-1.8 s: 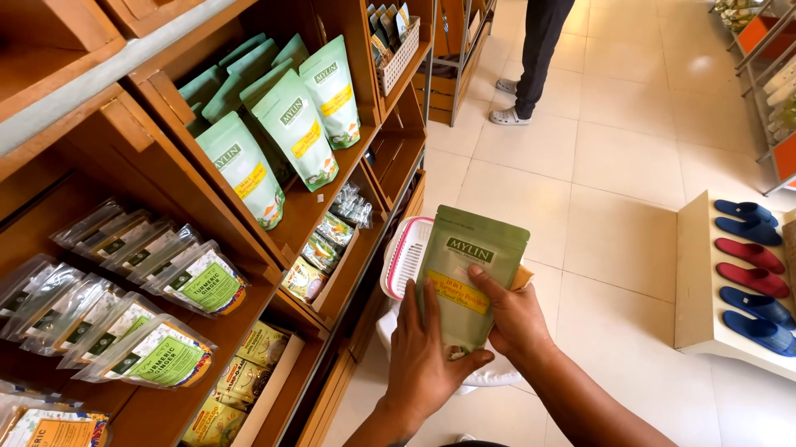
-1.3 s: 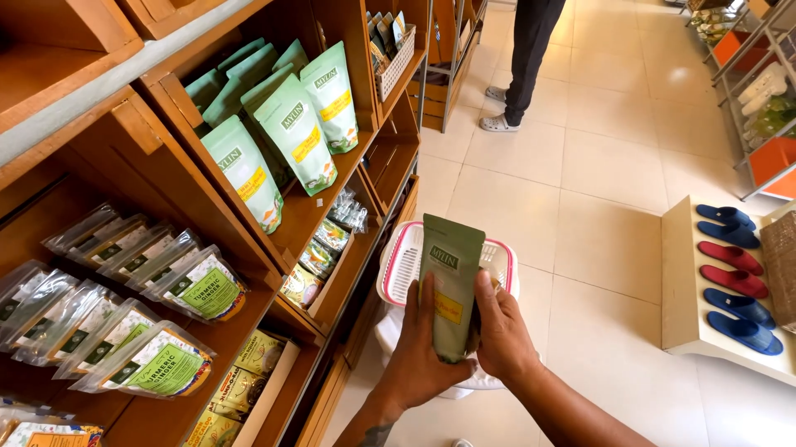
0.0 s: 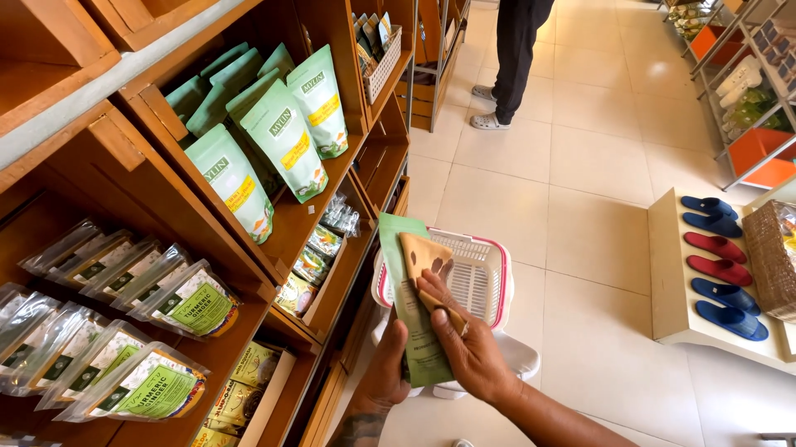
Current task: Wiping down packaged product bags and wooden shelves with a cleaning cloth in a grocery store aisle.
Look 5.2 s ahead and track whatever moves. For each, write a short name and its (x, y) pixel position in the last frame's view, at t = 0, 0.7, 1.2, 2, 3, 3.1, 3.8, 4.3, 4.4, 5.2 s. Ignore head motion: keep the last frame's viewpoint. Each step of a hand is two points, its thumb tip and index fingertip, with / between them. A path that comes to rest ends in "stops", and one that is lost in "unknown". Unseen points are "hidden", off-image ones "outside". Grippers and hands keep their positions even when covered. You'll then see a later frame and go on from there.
tan cloth with brown spots: (428, 267) (428, 277) (429, 278) (442, 269) (437, 283) (436, 285) (444, 285) (535, 287) (541, 280) (444, 241)
green Mylin pouch: (413, 300) (414, 293) (416, 297) (427, 300) (422, 295) (421, 295) (416, 286) (479, 287) (482, 285) (413, 275)
left hand: (394, 322)/(418, 289) (382, 306)/(435, 291) (383, 309)/(434, 292) (392, 312)/(438, 295) (386, 304)/(436, 292) (386, 304)/(437, 292) (400, 294)/(429, 282) (471, 308)/(425, 270) (465, 303)/(432, 273) (410, 273)/(414, 263)
right hand: (435, 312)/(420, 281) (433, 336)/(420, 296) (433, 335)/(421, 297) (444, 322)/(434, 285) (437, 342)/(428, 300) (437, 341)/(427, 299) (450, 342)/(438, 304) (514, 278)/(500, 274) (517, 272)/(503, 266) (445, 273)/(445, 251)

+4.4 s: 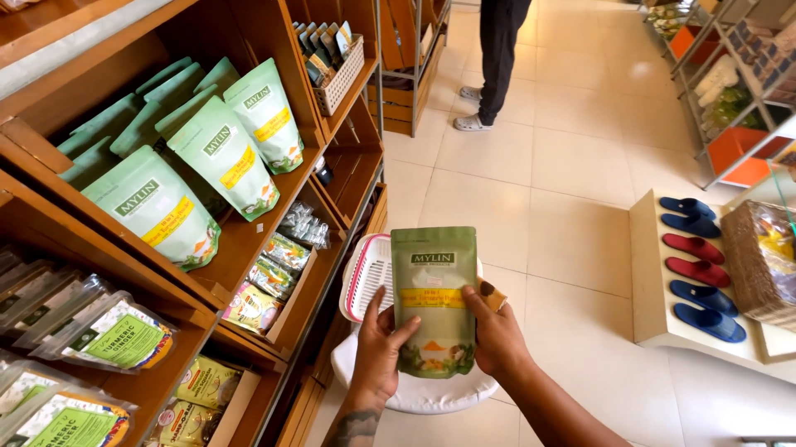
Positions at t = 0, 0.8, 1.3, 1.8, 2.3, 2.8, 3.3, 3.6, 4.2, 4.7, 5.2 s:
tan cloth with brown spots: (493, 296) (398, 255) (365, 295) (350, 296) (343, 293) (356, 295) (376, 264) (413, 239) (438, 233) (452, 228) (441, 219)
green Mylin pouch: (434, 300) (371, 290) (358, 274) (344, 269) (339, 267) (347, 270) (356, 261) (386, 250) (411, 245) (421, 248) (412, 241)
left hand: (416, 320)/(387, 287) (366, 287)/(372, 276) (348, 276)/(356, 269) (333, 272)/(344, 268) (328, 272)/(338, 269) (340, 273)/(351, 266) (351, 260)/(362, 256) (383, 246)/(388, 240) (409, 241)/(409, 237) (420, 242)/(418, 237) (410, 237)/(411, 232)
right hand: (467, 288)/(457, 281) (398, 289)/(399, 265) (358, 332)/(346, 303) (345, 332)/(333, 301) (341, 331)/(324, 301) (352, 332)/(338, 299) (378, 304)/(363, 269) (411, 280)/(400, 246) (440, 269)/(429, 240) (450, 264)/(439, 233) (429, 255)/(426, 222)

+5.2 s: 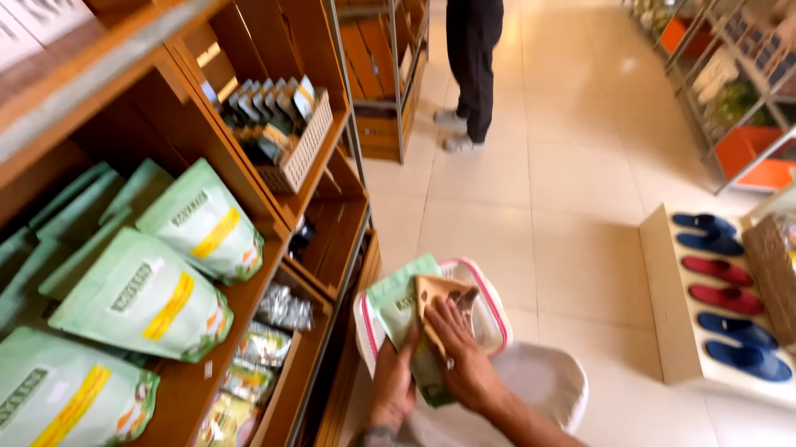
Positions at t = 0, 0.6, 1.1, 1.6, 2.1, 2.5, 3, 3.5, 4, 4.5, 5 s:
tan cloth with brown spots: (445, 303) (389, 314) (409, 285) (466, 307) (459, 324) (468, 338) (416, 348) (317, 320) (265, 336) (204, 326) (201, 389)
green Mylin pouch: (413, 325) (375, 287) (395, 275) (427, 298) (428, 311) (415, 319) stops
green Mylin pouch: (149, 296) (149, 296) (149, 296) (149, 296) (149, 296) (149, 296) (149, 296) (149, 296) (84, 307) (85, 354) (169, 341)
left hand: (411, 327)/(411, 312) (356, 290)/(372, 287) (385, 283)/(390, 272) (417, 300)/(421, 288) (414, 319)/(418, 309) (412, 329)/(399, 319) (379, 341)/(375, 330) (161, 343)/(101, 354) (147, 325)/(124, 328) (130, 375)/(127, 355) (178, 388)/(208, 357)
right hand: (436, 350)/(427, 310) (396, 364)/(378, 319) (416, 327)/(400, 284) (459, 292)/(460, 261) (449, 306)/(447, 303) (466, 326)/(474, 315) (418, 333)/(414, 330) (327, 300)/(316, 295) (280, 315)/(268, 314) (246, 364)/(233, 340) outside/(174, 418)

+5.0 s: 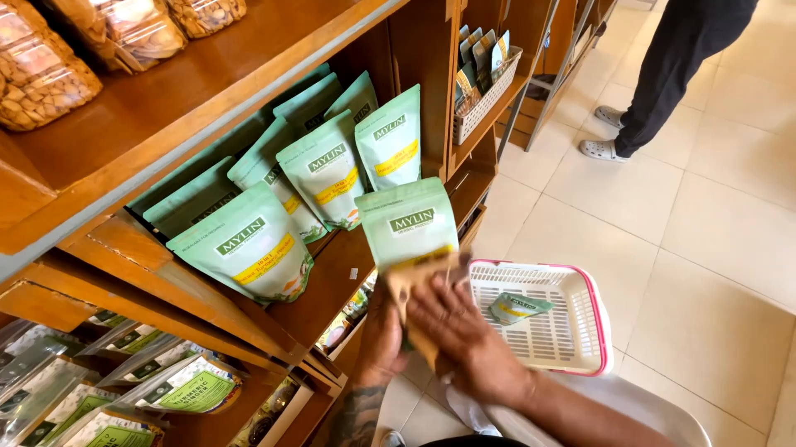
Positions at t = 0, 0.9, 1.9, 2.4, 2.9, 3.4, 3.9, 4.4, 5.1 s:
tan cloth with brown spots: (425, 293) (537, 279) (557, 313) (549, 337) (519, 287) (422, 287) (420, 302) (420, 306) (441, 260)
green Mylin pouch: (413, 242) (457, 268) (521, 312) (520, 324) stops
left hand: (388, 282)/(407, 267) (415, 271)/(432, 259) (503, 323)/(493, 298) (507, 350)/(489, 322) (482, 303)/(479, 284) (372, 285)/(361, 267) (374, 280)/(363, 260) (373, 280)/(363, 267) (399, 216)/(375, 193)
right hand: (443, 362)/(411, 307) (543, 257)/(531, 246) (547, 314)/(545, 308) (543, 330)/(536, 327) (530, 305)/(524, 286) (437, 285)/(431, 264) (429, 284)/(420, 270) (429, 291)/(418, 277) (455, 245)/(448, 233)

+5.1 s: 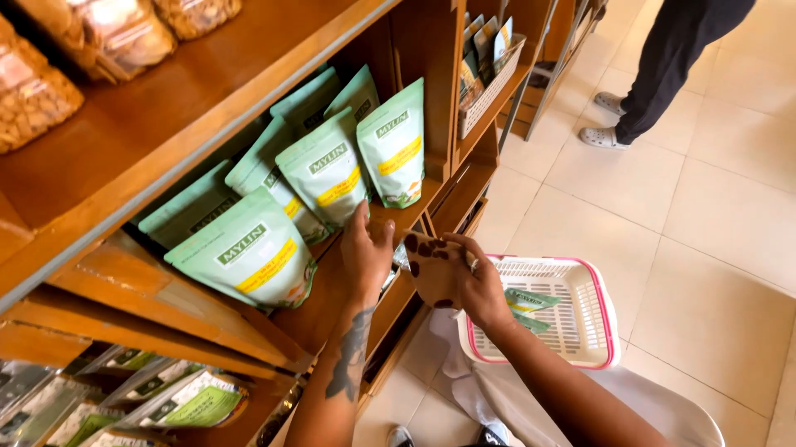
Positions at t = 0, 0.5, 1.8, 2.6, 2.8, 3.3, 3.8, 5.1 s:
tan cloth with brown spots: (435, 268) (484, 261) (446, 301) (434, 296) (446, 282) (466, 279) (511, 270) (563, 271)
green Mylin pouch: (394, 145) (399, 156) (421, 255) (431, 265) (427, 281) (435, 301) (460, 300) (524, 287)
left hand: (391, 223)/(365, 200) (403, 179)/(380, 173) (395, 278)/(436, 273) (391, 296)/(431, 286) (395, 300)/(429, 294) (436, 315)/(437, 290) (453, 314)/(461, 296) (526, 289)/(527, 267)
right hand: (449, 253)/(442, 240) (516, 248)/(506, 234) (450, 351)/(430, 310) (418, 349)/(419, 306) (421, 330)/(433, 280) (451, 298)/(478, 263) (501, 274)/(495, 268) (573, 295)/(576, 277)

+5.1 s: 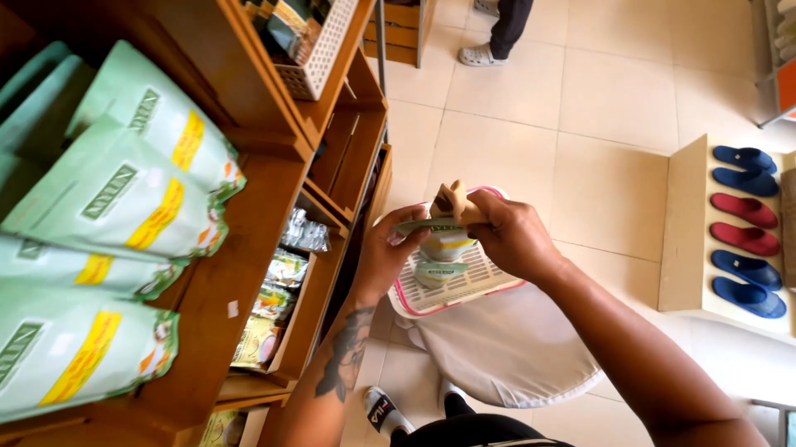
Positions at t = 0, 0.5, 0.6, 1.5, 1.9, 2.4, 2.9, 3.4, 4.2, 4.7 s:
tan cloth with brown spots: (456, 205) (510, 220) (507, 228) (485, 231) (375, 202) (203, 158) (196, 182) (205, 218) (319, 228) (276, 263)
green Mylin pouch: (432, 226) (493, 244) (491, 251) (460, 250) (469, 257) stops
green Mylin pouch: (124, 199) (124, 199) (124, 199) (124, 199) (124, 199) (114, 191) (130, 178) (126, 214) (274, 280) (280, 327)
left hand: (427, 234)/(424, 209) (477, 231)/(477, 228) (478, 240)/(480, 238) (461, 251)/(458, 238) (375, 234)/(370, 219) (172, 219)/(94, 230) (165, 191)/(150, 194) (139, 239)/(161, 212) (259, 264)/(275, 251) (287, 289)/(300, 273)
right hand: (472, 227)/(470, 208) (521, 230)/(517, 216) (517, 239)/(513, 226) (483, 246)/(484, 231) (385, 221)/(383, 192) (210, 179)/(206, 139) (205, 197)/(204, 159) (203, 259)/(202, 203) (320, 206)/(301, 202) (295, 278)/(276, 257)

